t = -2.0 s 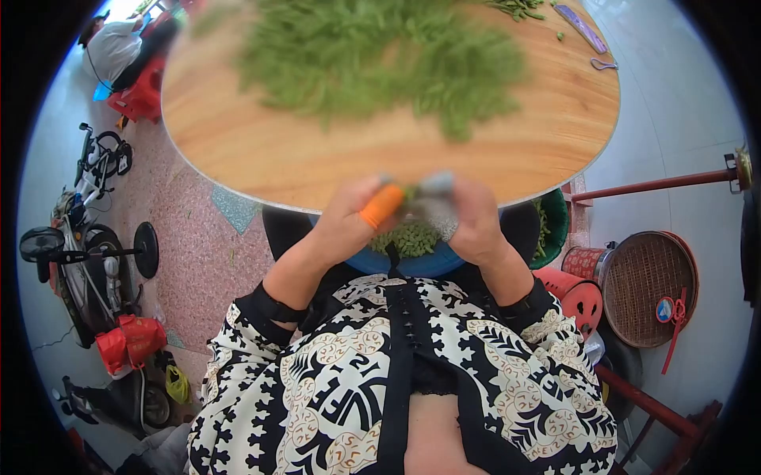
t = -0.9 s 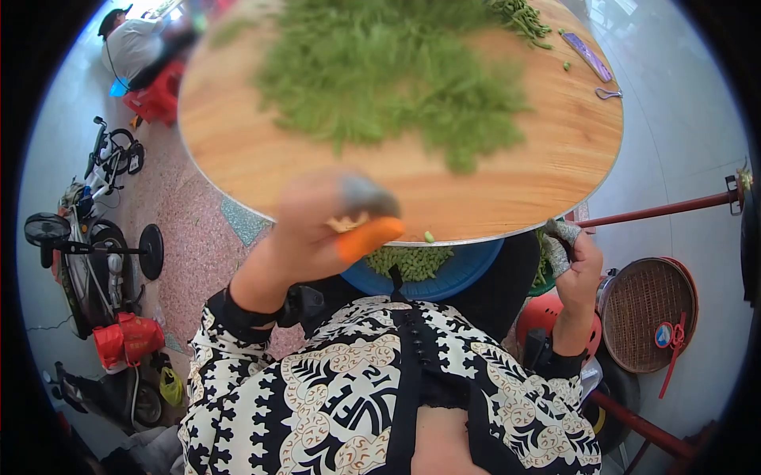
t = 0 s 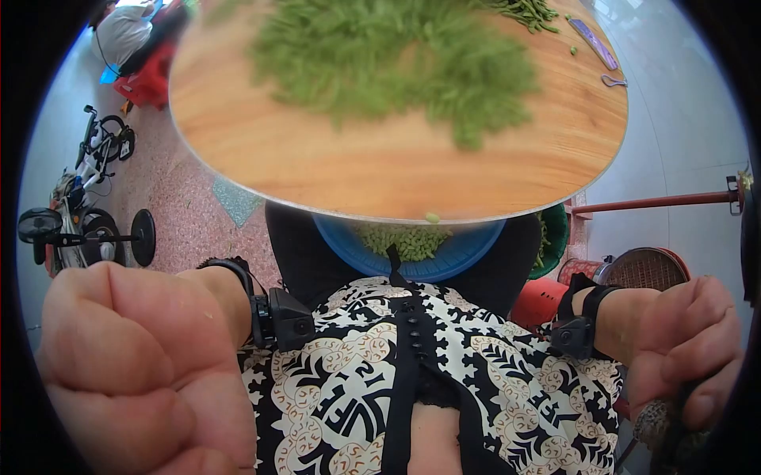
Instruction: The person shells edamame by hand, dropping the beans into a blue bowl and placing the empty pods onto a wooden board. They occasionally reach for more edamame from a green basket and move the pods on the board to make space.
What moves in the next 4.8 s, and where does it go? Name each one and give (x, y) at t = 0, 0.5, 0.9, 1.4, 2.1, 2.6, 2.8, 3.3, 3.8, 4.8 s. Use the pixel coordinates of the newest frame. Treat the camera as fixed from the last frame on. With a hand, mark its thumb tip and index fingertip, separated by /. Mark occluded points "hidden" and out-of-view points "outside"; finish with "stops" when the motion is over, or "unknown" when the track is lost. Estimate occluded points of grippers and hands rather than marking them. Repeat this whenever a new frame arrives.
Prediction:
green edamame pods: hidden hidden hidden hidden (425, 164) (427, 165) (430, 176) (428, 183) (422, 175) (425, 180)
left hand: (305, 319)/(294, 305) (285, 200)/(272, 172) (341, 94)/(341, 73) (361, 114)/(358, 97) (415, 178)/(406, 167) (417, 183)/(404, 175) (425, 192)/(422, 178) (418, 183)/(418, 185) (420, 171)/(422, 175) (423, 177)/(421, 174)
right hand: (614, 472)/(658, 401) (651, 430)/(682, 362) (605, 372)/(631, 310) (443, 201)/(439, 182) (434, 173)/(425, 171) (433, 177)/(425, 170) (437, 190)/(429, 182) (442, 197)/(433, 189) (439, 196)/(436, 193) (440, 198)/(437, 186)

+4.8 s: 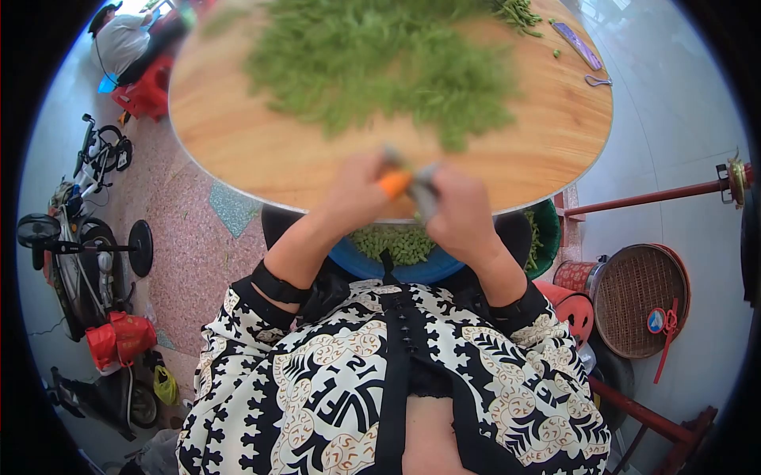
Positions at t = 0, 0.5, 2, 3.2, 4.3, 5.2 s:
green edamame pods: hidden hidden hidden (419, 162) (409, 176) (401, 184)
left hand: (409, 176)/(407, 173) (402, 166)/(405, 172) (377, 126)/(381, 111) (407, 181)/(400, 171) (410, 181)/(404, 183) (397, 175)/(398, 182)
right hand: (424, 194)/(421, 182) (420, 188)/(417, 180) (558, 228)/(557, 219) (430, 176)/(422, 170) (416, 192)/(412, 190) (407, 191)/(405, 190)

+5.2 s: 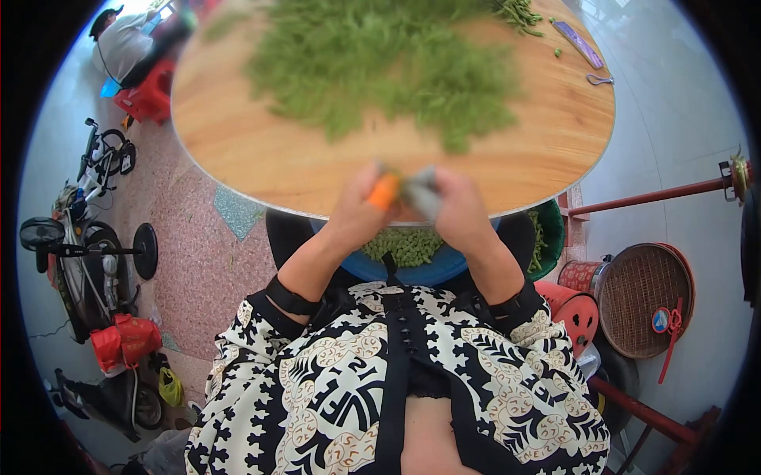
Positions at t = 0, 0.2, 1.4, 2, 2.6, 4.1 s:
green edamame pods: hidden hidden hidden hidden (432, 164) (428, 184)
left hand: (398, 178)/(400, 185) (390, 183)/(395, 178) (384, 114)/(368, 109) (390, 120)/(375, 115) (418, 162)/(416, 159) (428, 205)/(417, 197)
right hand: (409, 195)/(407, 193) (415, 205)/(409, 193) (493, 200)/(490, 187) (447, 179)/(442, 163) (437, 185)/(430, 175) (432, 203)/(425, 192)

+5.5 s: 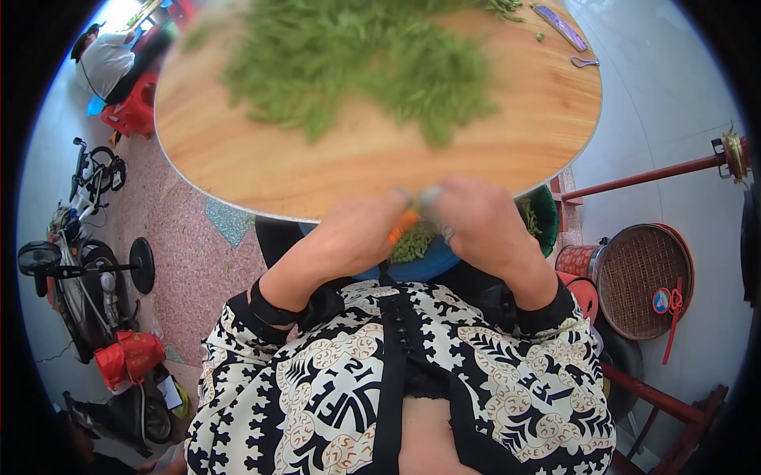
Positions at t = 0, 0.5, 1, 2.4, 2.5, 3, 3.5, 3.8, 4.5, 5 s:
green edamame pods: (415, 202) (413, 183) (408, 187) hidden hidden hidden hidden hidden hidden hidden
green edamame pods: hidden hidden hidden hidden hidden (335, 86) (398, 159) (397, 164) (402, 171) (398, 163)
left hand: (406, 227)/(396, 215) (407, 206)/(394, 194) (407, 213)/(396, 202) (335, 89)/(335, 80) (321, 68)/(315, 61) (336, 90)/(335, 87) (383, 164)/(384, 162) (387, 172)/(385, 170) (388, 172)/(396, 186) (402, 172)/(403, 174)
right hand: (446, 213)/(441, 206) (425, 203)/(415, 197) (417, 201)/(411, 197) (557, 236)/(559, 223) (553, 227)/(553, 214) (445, 171)/(441, 152) (415, 172)/(407, 165) (407, 176)/(402, 168) (414, 178)/(407, 174) (410, 177)/(407, 178)

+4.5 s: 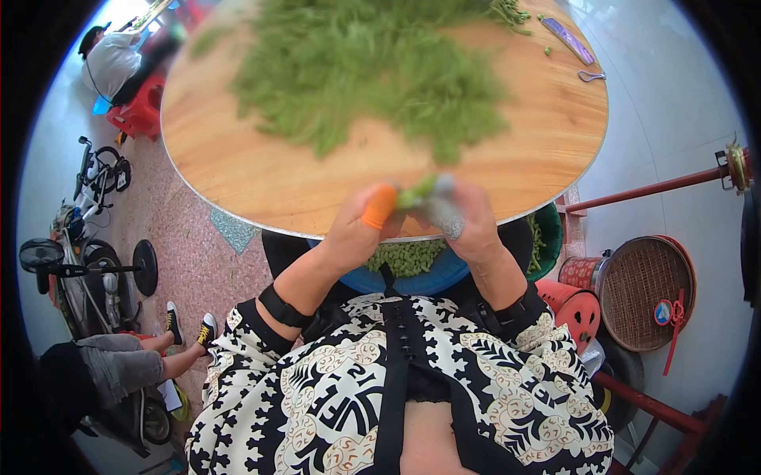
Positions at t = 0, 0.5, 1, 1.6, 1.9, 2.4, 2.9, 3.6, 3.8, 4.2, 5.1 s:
green edamame pods: (413, 196) (409, 187) (400, 182) (401, 187) (393, 193) (556, 226) hidden hidden hidden hidden hidden
left hand: (400, 197)/(406, 210) (414, 197)/(414, 198) (400, 191)/(403, 193) (397, 190)/(400, 179) (387, 193)/(393, 193) (466, 175)/(460, 179) (460, 227)/(453, 218) (334, 106)/(331, 98) (342, 100)/(334, 94) (384, 173)/(384, 175) (389, 191)/(385, 188)
right hand: (425, 204)/(418, 199) (420, 202)/(418, 202) (411, 197)/(409, 198) (420, 201)/(415, 195) (414, 206)/(409, 198) (573, 244)/(571, 237) (562, 248)/(563, 240) (563, 229)/(563, 221) (517, 219)/(516, 204) (423, 201)/(412, 188) (410, 212)/(402, 207)

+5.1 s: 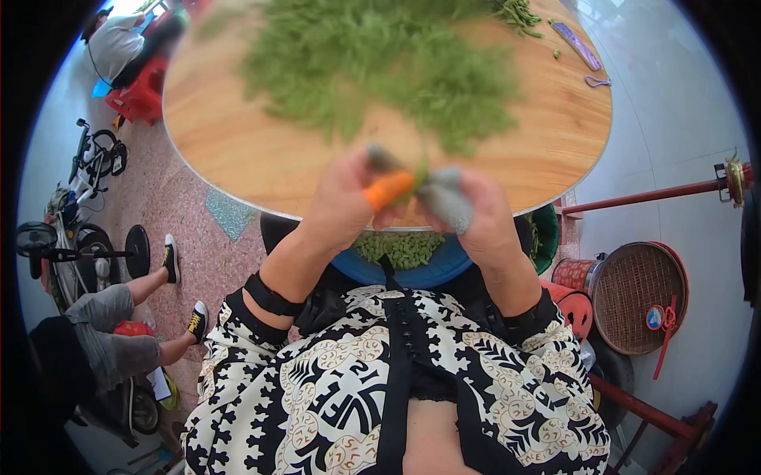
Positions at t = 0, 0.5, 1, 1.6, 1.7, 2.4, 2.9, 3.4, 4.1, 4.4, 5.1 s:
green edamame pods: (420, 176) (425, 177) (425, 178) (421, 177) (419, 184) (412, 174) (409, 170) (476, 176) hidden hidden hidden
left hand: (410, 174)/(404, 173) (423, 189)/(412, 181) (414, 191)/(413, 203) (425, 192)/(414, 183) (418, 180)/(414, 184) (412, 168)/(415, 176) (407, 171)/(413, 163) (392, 208)/(412, 192) (262, 108)/(264, 94) (313, 120)/(317, 123) (403, 181)/(406, 162)
right hand: (430, 197)/(421, 192) (428, 192)/(423, 186) (432, 190)/(428, 186) (427, 195)/(424, 196) (430, 193)/(424, 194) (425, 190)/(425, 184) (429, 186)/(423, 176) (486, 187)/(483, 177) (569, 222)/(571, 211) (474, 201)/(468, 183) (434, 183)/(420, 173)

